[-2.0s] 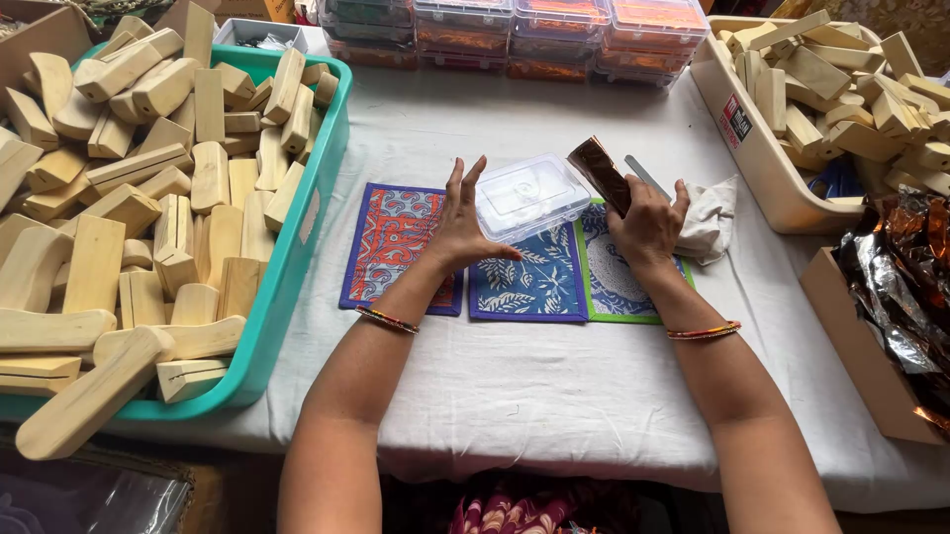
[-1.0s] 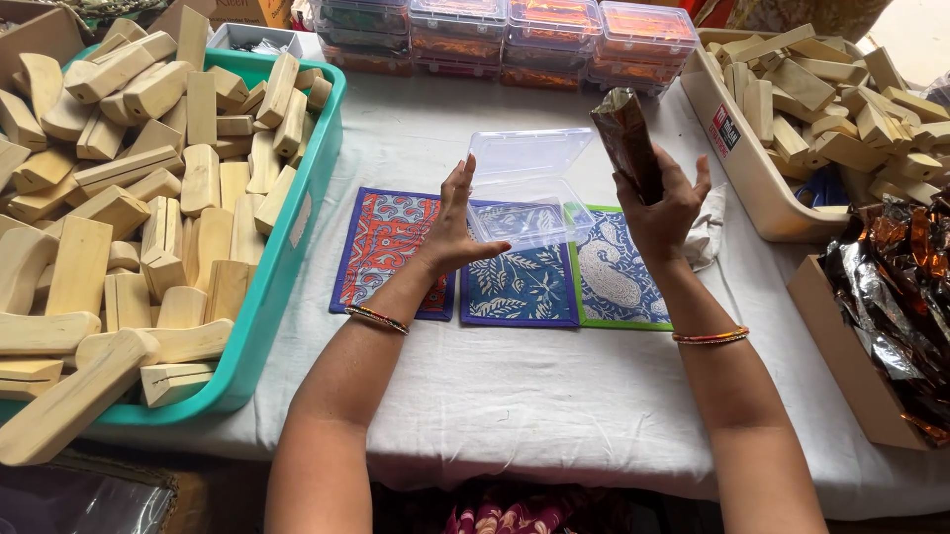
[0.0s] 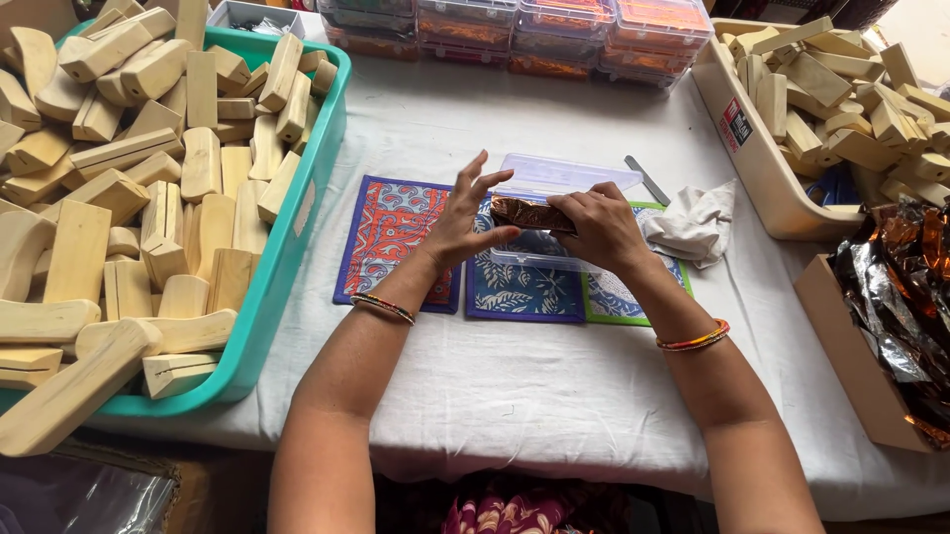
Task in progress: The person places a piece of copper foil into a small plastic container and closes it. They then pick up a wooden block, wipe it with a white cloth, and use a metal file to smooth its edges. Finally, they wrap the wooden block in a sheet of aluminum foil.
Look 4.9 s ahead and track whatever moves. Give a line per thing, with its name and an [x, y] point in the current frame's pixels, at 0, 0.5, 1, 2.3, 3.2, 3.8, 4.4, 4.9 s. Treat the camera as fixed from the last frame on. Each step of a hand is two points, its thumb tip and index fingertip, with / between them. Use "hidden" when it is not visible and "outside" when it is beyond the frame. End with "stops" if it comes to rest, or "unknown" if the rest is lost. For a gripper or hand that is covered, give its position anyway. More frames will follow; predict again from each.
folded copper foil: [534, 215] [534, 219] [537, 214] [527, 215] [547, 211] stops
left hand: [518, 240]/[510, 171] [506, 232]/[521, 195] [498, 208]/[504, 197] [501, 221]/[515, 202] [503, 223]/[506, 217] [513, 220]/[509, 213] [511, 221]/[497, 221] [501, 215]/[494, 221]
right hand: [555, 233]/[552, 201] [553, 235]/[549, 203] [558, 229]/[556, 200] [571, 224]/[536, 203] [592, 207]/[585, 207] [600, 207]/[597, 204] [600, 218]/[593, 207] [603, 210]/[597, 200]

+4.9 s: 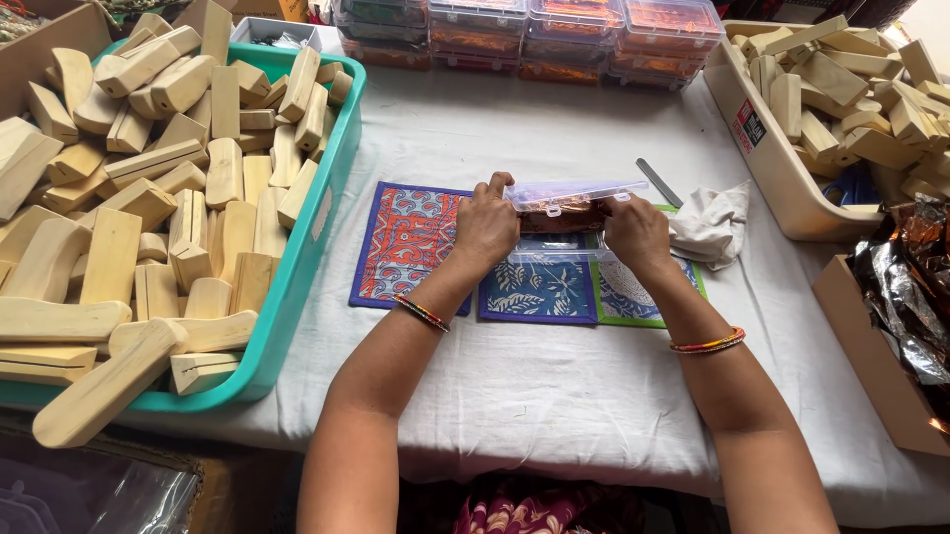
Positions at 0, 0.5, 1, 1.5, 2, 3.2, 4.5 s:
left hand: [513, 220]/[506, 226] [518, 218]/[517, 214] [517, 218]/[515, 215] [511, 217]/[507, 206] [559, 238]/[572, 199] [540, 208]/[540, 209] [544, 213]/[543, 189]
right hand: [615, 214]/[608, 204] [614, 209]/[611, 215] [609, 215]/[599, 199] [608, 210]/[607, 202] [575, 249]/[571, 199] [594, 209]/[588, 204] [576, 233]/[562, 214]

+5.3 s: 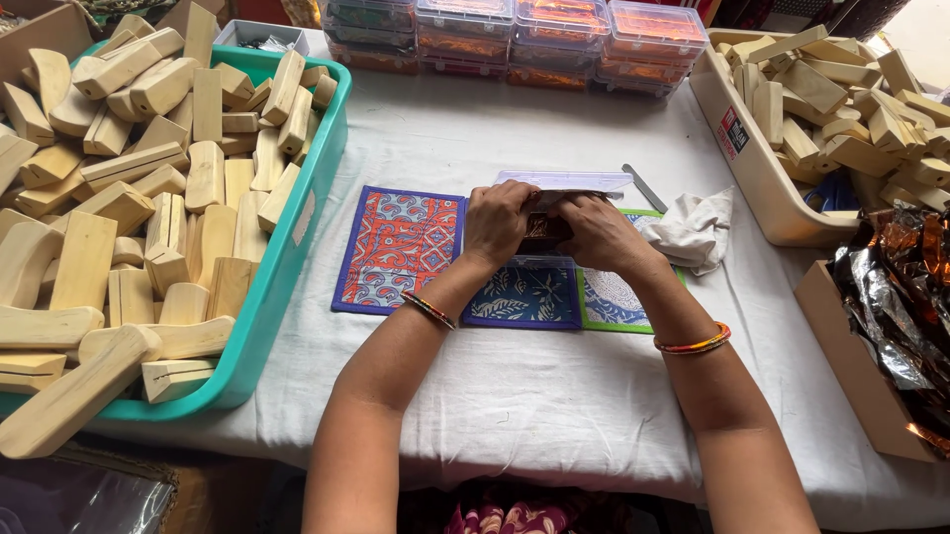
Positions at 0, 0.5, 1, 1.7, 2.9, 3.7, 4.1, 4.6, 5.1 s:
left hand: [535, 194]/[536, 193] [545, 207]/[553, 184] [538, 237]/[545, 218] [549, 234]/[551, 227] [536, 213]/[543, 214] [529, 224]/[524, 226] [527, 235]/[531, 221] [529, 214]/[528, 205] [515, 217]/[519, 191]
right hand: [567, 255]/[555, 212] [560, 249]/[561, 216] [558, 244]/[567, 223] [578, 241]/[576, 216] [565, 236]/[559, 215] [563, 237]/[552, 224] [570, 225]/[567, 224] [570, 238]/[566, 212] [569, 224]/[571, 205]

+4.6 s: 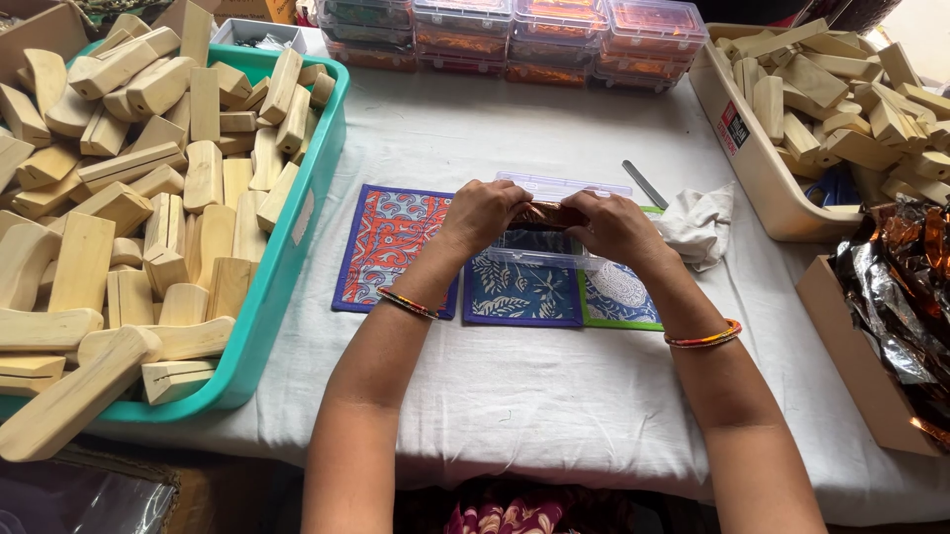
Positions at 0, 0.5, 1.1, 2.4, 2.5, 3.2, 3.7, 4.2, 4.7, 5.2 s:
small clear plastic container: [545, 240] [545, 240] [545, 240] [542, 228] [535, 226] [519, 183] [617, 127] [624, 99] stops
folded copper foil: [546, 214] [540, 205] [544, 205] [538, 209] [534, 208] [522, 168] hidden hidden hidden hidden
left hand: [528, 208]/[526, 199] [513, 212]/[517, 185] [499, 195]/[506, 190] [487, 210]/[506, 190] [494, 220]/[507, 194] [475, 173]/[455, 140] [496, 233]/[498, 202] [491, 233]/[492, 193] stops
right hand: [569, 231]/[564, 206] [567, 217]/[570, 198] [586, 196]/[588, 200] [576, 269]/[565, 232] [565, 274]/[554, 225] [554, 203]/[550, 185] [641, 141]/[642, 130] [651, 113]/[649, 112] [605, 127]/[608, 109] [601, 130]/[609, 112]

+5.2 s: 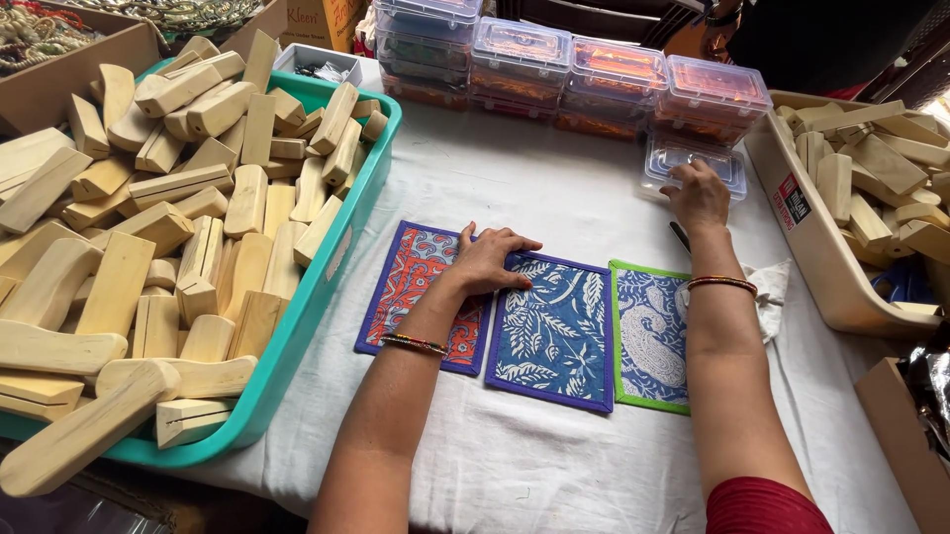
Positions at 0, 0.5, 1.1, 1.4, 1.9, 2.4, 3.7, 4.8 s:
small clear plastic container: [693, 169] [697, 169] [699, 195] stops
white cloth: [767, 292] [767, 292] [767, 292] [762, 295] [763, 309] [763, 309] [616, 292] [599, 299]
flat pale wooden block: [117, 285] [117, 285] [117, 285] [117, 285] [167, 260] [213, 238] [577, 291] [569, 304]
left hand: [537, 292]/[541, 249] [536, 292]/[540, 248] [534, 289]/[541, 259] [449, 221]/[451, 191] [214, 261]/[120, 243] [241, 251]/[195, 208] [576, 264]/[589, 237] [565, 279]/[587, 256]
right hand: [661, 192]/[672, 174] [668, 189]/[671, 173] [624, 275]/[640, 245] [679, 276]/[714, 262] [687, 290]/[714, 290] [685, 290]/[712, 290] [616, 271]/[623, 260] [577, 301]/[584, 282]

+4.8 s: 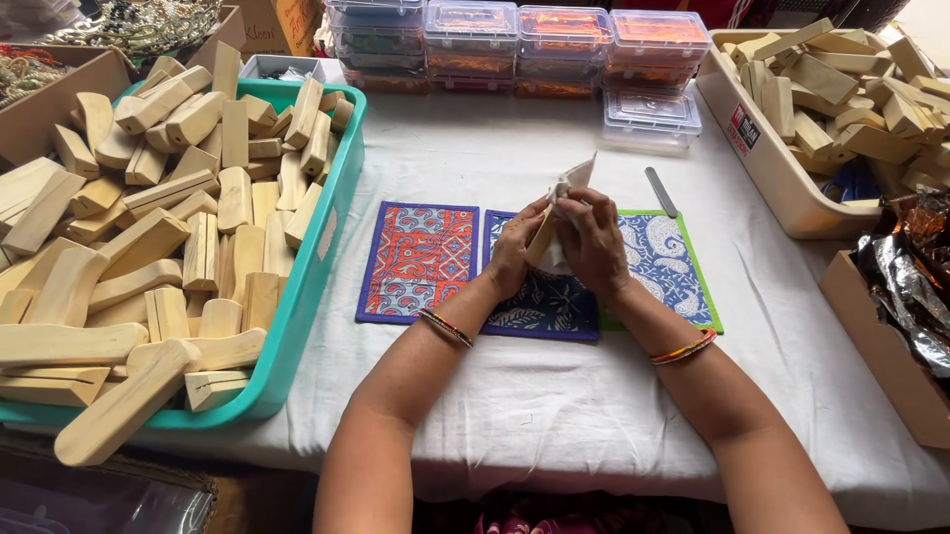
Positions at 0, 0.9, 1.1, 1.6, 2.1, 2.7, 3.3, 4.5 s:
white cloth: [566, 215] [544, 235] [540, 237] [537, 232] [543, 228] [554, 224] [538, 241] [541, 239]
left hand: [538, 216]/[556, 193] [497, 198]/[541, 188] [494, 199]/[540, 192] [497, 198]/[541, 190] [498, 199]/[538, 192] [500, 201]/[539, 192] stops
right hand: [551, 232]/[554, 211] [536, 264]/[519, 242] [537, 262]/[527, 232] [533, 268]/[518, 248] [539, 260]/[524, 239] [549, 243]/[540, 216] [539, 260]/[524, 244] [541, 260]/[534, 232]

